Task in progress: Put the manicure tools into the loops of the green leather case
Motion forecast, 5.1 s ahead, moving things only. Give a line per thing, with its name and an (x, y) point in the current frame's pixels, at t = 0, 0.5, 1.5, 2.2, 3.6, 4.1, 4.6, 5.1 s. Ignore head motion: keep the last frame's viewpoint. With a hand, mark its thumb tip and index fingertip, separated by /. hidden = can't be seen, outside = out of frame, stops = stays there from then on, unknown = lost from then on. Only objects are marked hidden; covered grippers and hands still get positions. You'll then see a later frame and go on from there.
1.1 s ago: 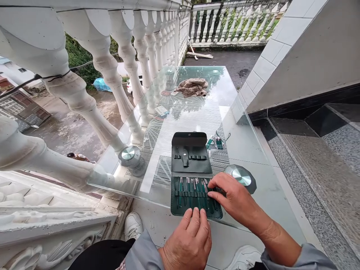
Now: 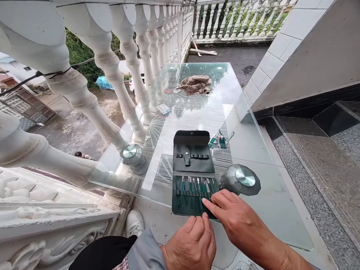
green leather manicure case: (194, 174) (194, 174) (193, 174) (194, 174) (185, 179) stops
left hand: (212, 245)/(213, 228) (211, 245)/(213, 228) (212, 245)/(213, 228) (209, 238)/(212, 223) unknown
right hand: (218, 207)/(204, 203) (220, 208)/(204, 203) (225, 207)/(207, 201) (233, 194)/(216, 185) (211, 171)/(202, 173) (219, 157)/(212, 154) (232, 140)/(228, 132) (232, 140)/(229, 136)

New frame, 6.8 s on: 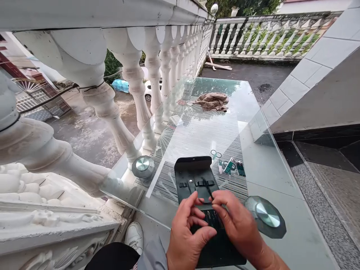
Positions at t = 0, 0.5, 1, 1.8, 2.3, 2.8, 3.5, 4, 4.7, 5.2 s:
green-handled cuticle nippers: (211, 196) (204, 216) (204, 226) (218, 217) (223, 209) (234, 200) (229, 202) stops
large green nail clipper: (229, 167) (229, 167) (229, 167) (229, 167) (229, 167) (229, 167) (229, 167) (229, 165) (232, 169) (202, 172)
left hand: (215, 230)/(199, 195) (214, 229)/(198, 194) (210, 231)/(210, 220) (219, 236)/(219, 216) (227, 266)/(222, 226) outside/(221, 223) outside/(220, 225) (218, 239)/(219, 224) (213, 232)/(208, 207) (190, 196)/(195, 176)
right hand: (217, 203)/(215, 205) (210, 223)/(209, 224) (197, 242)/(201, 202) (224, 208)/(220, 208) (228, 185)/(232, 199) (223, 184)/(231, 191) (218, 186)/(228, 187) (236, 156)/(233, 156) (227, 157)/(226, 154) (202, 166)/(203, 162)

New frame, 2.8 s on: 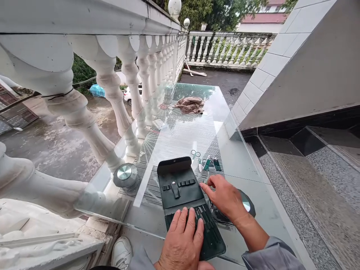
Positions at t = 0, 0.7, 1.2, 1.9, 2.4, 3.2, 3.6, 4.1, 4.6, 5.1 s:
large green nail clipper: (207, 164) (207, 164) (207, 164) (209, 167) (183, 174) (175, 183) (175, 188) (176, 189) (175, 191) (176, 193)
left hand: outside/(203, 221) (212, 269)/(202, 223) (201, 238)/(201, 222) (195, 231)/(189, 207) (173, 199)/(176, 179) (189, 220)/(191, 211) (187, 218)/(190, 212) (187, 214)/(189, 208) stops
right hand: (202, 183)/(210, 188) (198, 186)/(207, 185) (211, 155)/(210, 155) (203, 158)/(203, 154) (182, 169)/(183, 165) (174, 177)/(174, 175) (173, 179)/(174, 186) (174, 178)/(173, 185) (177, 187)/(178, 190) (180, 186)/(171, 193)

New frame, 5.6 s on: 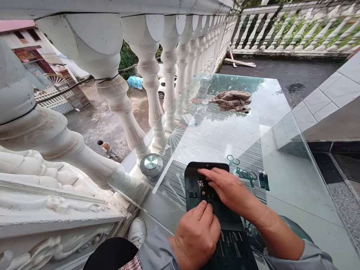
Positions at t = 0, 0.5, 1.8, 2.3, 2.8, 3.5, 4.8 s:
green-handled cuticle nippers: (251, 221) (251, 221) (251, 219) (232, 230) (223, 228) (236, 186) (234, 182)
left hand: (217, 226)/(217, 217) (217, 224)/(216, 217) outside (231, 249)/(227, 219) (230, 240)/(228, 216) outside/(252, 266) outside/(253, 268)
right hand: (213, 181)/(197, 175) (260, 165)/(252, 156) (262, 206)/(256, 200) (238, 211)/(238, 207) (230, 217)/(224, 211) (242, 172)/(243, 171) (237, 167)/(239, 169)

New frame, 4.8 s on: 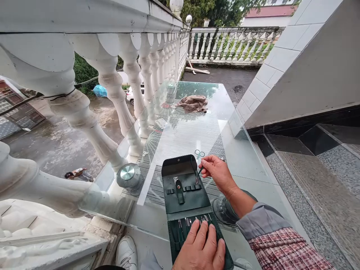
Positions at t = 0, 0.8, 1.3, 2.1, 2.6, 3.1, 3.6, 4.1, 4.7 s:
green-handled cuticle nippers: (199, 174) (194, 183) (195, 185) stops
medium green nail clipper: (222, 165) (222, 165) (222, 165) (222, 165) (222, 165) (221, 166) (190, 180) (192, 186) (193, 189)
right hand: (200, 160)/(203, 162) (194, 168)/(198, 169) (199, 172)/(199, 174) (229, 153)/(226, 152) (219, 159)/(221, 161) (217, 160)/(222, 161) (185, 169)/(189, 172) (188, 174)/(189, 180) (227, 157)/(227, 158)

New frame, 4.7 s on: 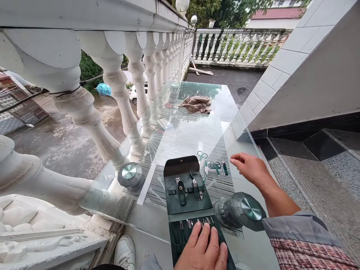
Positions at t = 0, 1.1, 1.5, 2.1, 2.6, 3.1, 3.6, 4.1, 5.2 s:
small green nail clipper: (225, 169) (190, 177) (189, 185) (190, 189) stops
small dark green scissors: (217, 167) (217, 167) (217, 167) (217, 167) (217, 167) (218, 170) (218, 172) (220, 172) (225, 182)
right hand: (230, 159)/(230, 160) (190, 170)/(190, 170) (188, 173)/(189, 176) (187, 172)/(192, 183) (228, 151)/(227, 155) (214, 165)/(217, 163) (216, 168)/(217, 165) (220, 165)/(221, 168) (224, 172)/(224, 176)

